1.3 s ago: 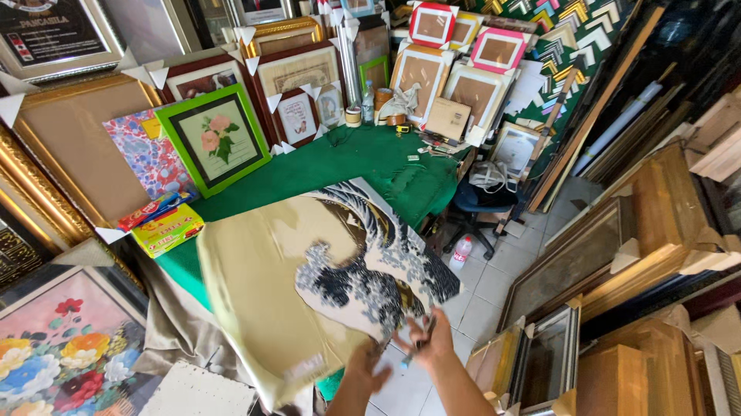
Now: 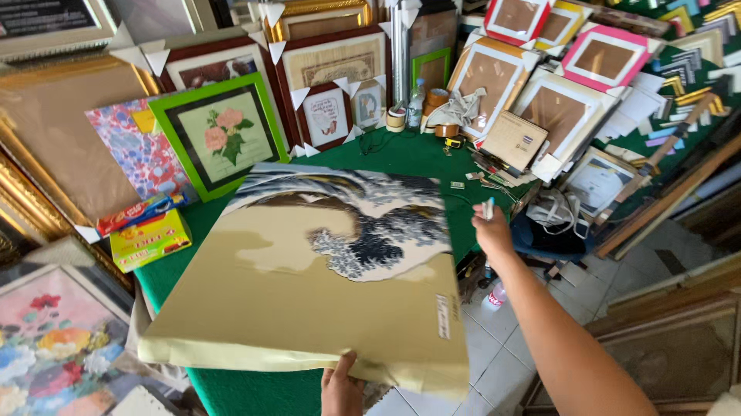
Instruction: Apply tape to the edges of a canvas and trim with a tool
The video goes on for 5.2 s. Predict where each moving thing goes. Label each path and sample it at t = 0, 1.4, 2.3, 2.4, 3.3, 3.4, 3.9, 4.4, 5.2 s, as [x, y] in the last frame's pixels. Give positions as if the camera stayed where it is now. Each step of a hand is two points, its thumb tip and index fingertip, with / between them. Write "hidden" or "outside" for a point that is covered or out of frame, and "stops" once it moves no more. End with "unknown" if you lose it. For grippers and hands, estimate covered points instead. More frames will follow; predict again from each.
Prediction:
board covered with wave-print fabric: [330, 263] [336, 265] [359, 185] [356, 179] [361, 145] [370, 157] [374, 139] [360, 85] [328, 69]
metal stapler with blue tips: [489, 213] [443, 214] stops
left hand: [361, 363]/[356, 354] [373, 361]/[383, 369] [407, 199]/[405, 200] [407, 182]/[401, 182] [428, 159]/[420, 146] [426, 170]/[416, 155] [400, 117]/[392, 126] [367, 21]/[345, 34] [365, 35]/[359, 39]
right hand: [475, 221]/[475, 212] [455, 266]/[449, 269] [472, 194]/[466, 181] [466, 177]/[465, 166] [450, 126]/[440, 137] [445, 143]/[438, 143] [435, 118]/[450, 134] [391, 14]/[388, 37] [367, 19]/[372, 41]

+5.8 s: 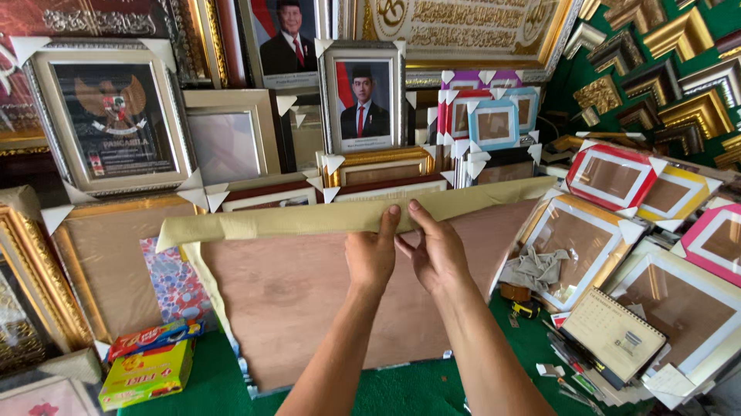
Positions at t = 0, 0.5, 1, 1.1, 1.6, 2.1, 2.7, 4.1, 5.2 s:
board covered with wave-print fabric: [345, 289] [364, 288] [377, 291] [373, 286] [369, 291] [363, 295] [356, 307] outside outside
metal stapler with blue tips: outside outside outside outside [464, 378] [424, 241] [420, 229] outside outside
left hand: [400, 208]/[387, 216] [410, 198]/[401, 199] [398, 197]/[384, 189] [399, 200]/[383, 193] [404, 201]/[380, 189] [405, 212]/[390, 201] [408, 225]/[396, 214] outside outside
right hand: [405, 199]/[411, 204] [401, 205]/[406, 219] [429, 272]/[431, 278] [449, 339]/[457, 349] [452, 371]/[452, 374] [413, 227]/[423, 228] [418, 244]/[431, 236] outside outside

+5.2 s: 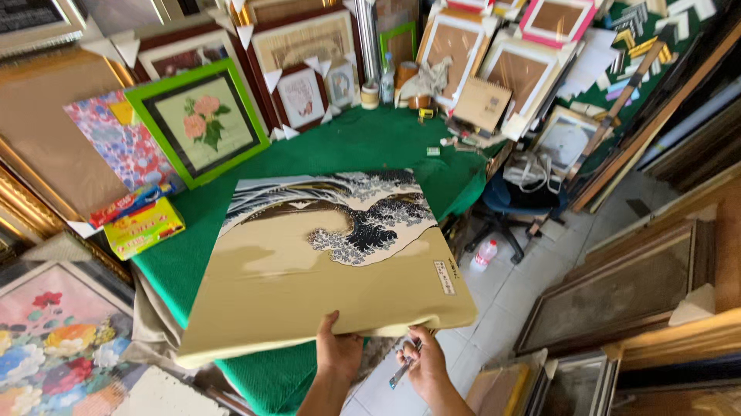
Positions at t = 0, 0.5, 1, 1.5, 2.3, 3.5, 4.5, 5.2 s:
board covered with wave-print fabric: [326, 257] [328, 267] [330, 267] [331, 262] [296, 152] [290, 131] stops
metal stapler with blue tips: [404, 365] [412, 393] [410, 389] [418, 366] [441, 132] [429, 72] [403, 82] [398, 49]
left hand: [340, 314]/[343, 306] [356, 336]/[366, 337] [380, 361]/[384, 346] [388, 344]/[382, 333] [402, 96]/[387, 90] [386, 27]/[369, 31] [384, 40]/[368, 27] [382, 43]/[383, 18]
right hand: [410, 328]/[420, 336] [410, 354]/[417, 361] [410, 354]/[418, 362] [410, 338]/[416, 336] [432, 73]/[436, 97] [397, 36]/[406, 62] [402, 51]/[399, 52] [398, 58]/[409, 54]

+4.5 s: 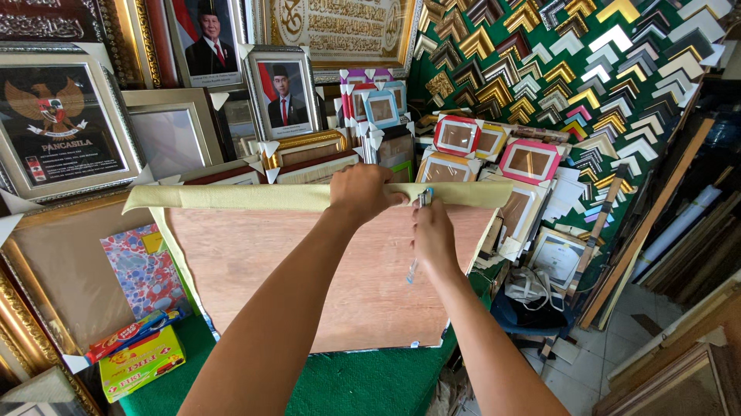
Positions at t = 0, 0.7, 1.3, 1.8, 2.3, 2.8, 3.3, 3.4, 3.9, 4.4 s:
board covered with wave-print fabric: [318, 268] [317, 271] [316, 269] [334, 263] [329, 267] [325, 269] [313, 332] [301, 349] outside outside
metal stapler with blue tips: [419, 231] [411, 202] [457, 258] [459, 236] [457, 233] [464, 251] [502, 350] [505, 382] outside outside
left hand: [402, 200]/[389, 190] [400, 202]/[400, 184] [415, 208]/[416, 185] [448, 158]/[438, 177] [444, 187]/[439, 190] [441, 199]/[430, 201] [477, 292]/[461, 287] [479, 325]/[469, 325] outside outside
right hand: [417, 209]/[415, 209] [411, 209]/[419, 205] [456, 204]/[448, 213] [452, 184]/[445, 205] [444, 186]/[445, 201] [457, 191]/[444, 211] [494, 272]/[485, 297] [502, 308]/[489, 328] outside outside

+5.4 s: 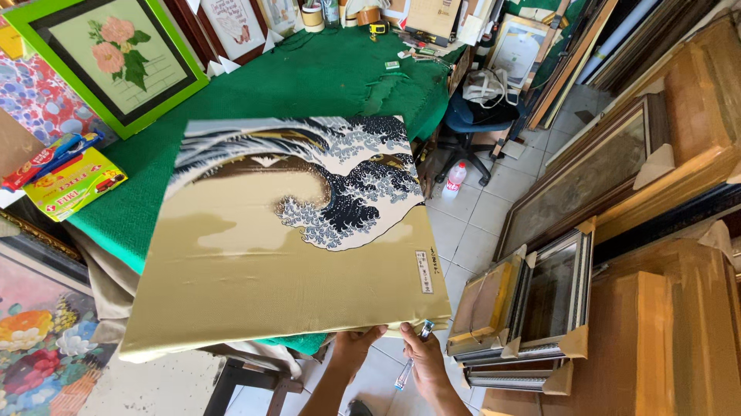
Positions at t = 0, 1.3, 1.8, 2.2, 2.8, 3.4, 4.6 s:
board covered with wave-print fabric: [292, 226] outside outside outside outside outside outside
metal stapler with blue tips: [412, 356] outside outside outside outside outside outside
left hand: [386, 325]/[379, 311] outside outside outside outside outside outside
right hand: [403, 322]/[416, 345] outside outside outside outside outside outside

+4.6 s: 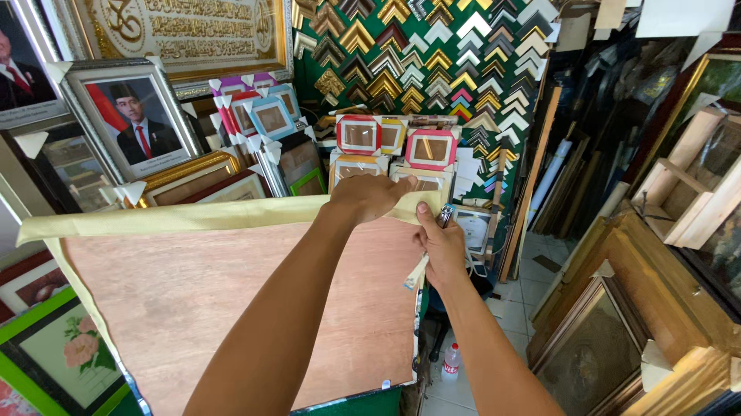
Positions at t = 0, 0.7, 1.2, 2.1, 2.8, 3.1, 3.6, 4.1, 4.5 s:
board covered with wave-print fabric: [243, 306] [231, 311] [232, 313] [224, 318] [248, 414] outside outside stops
metal stapler with blue tips: [427, 252] [442, 261] [436, 218] [426, 279] [477, 371] outside outside outside outside
left hand: [409, 181]/[393, 209] [404, 199]/[400, 194] [406, 201]/[400, 196] [409, 213]/[404, 203] [287, 361]/[266, 396] outside outside outside outside
right hand: [416, 202]/[423, 218] [459, 213]/[440, 214] [428, 209]/[428, 208] [430, 243]/[429, 253] [489, 306]/[466, 321] [481, 398]/[477, 407] outside outside outside

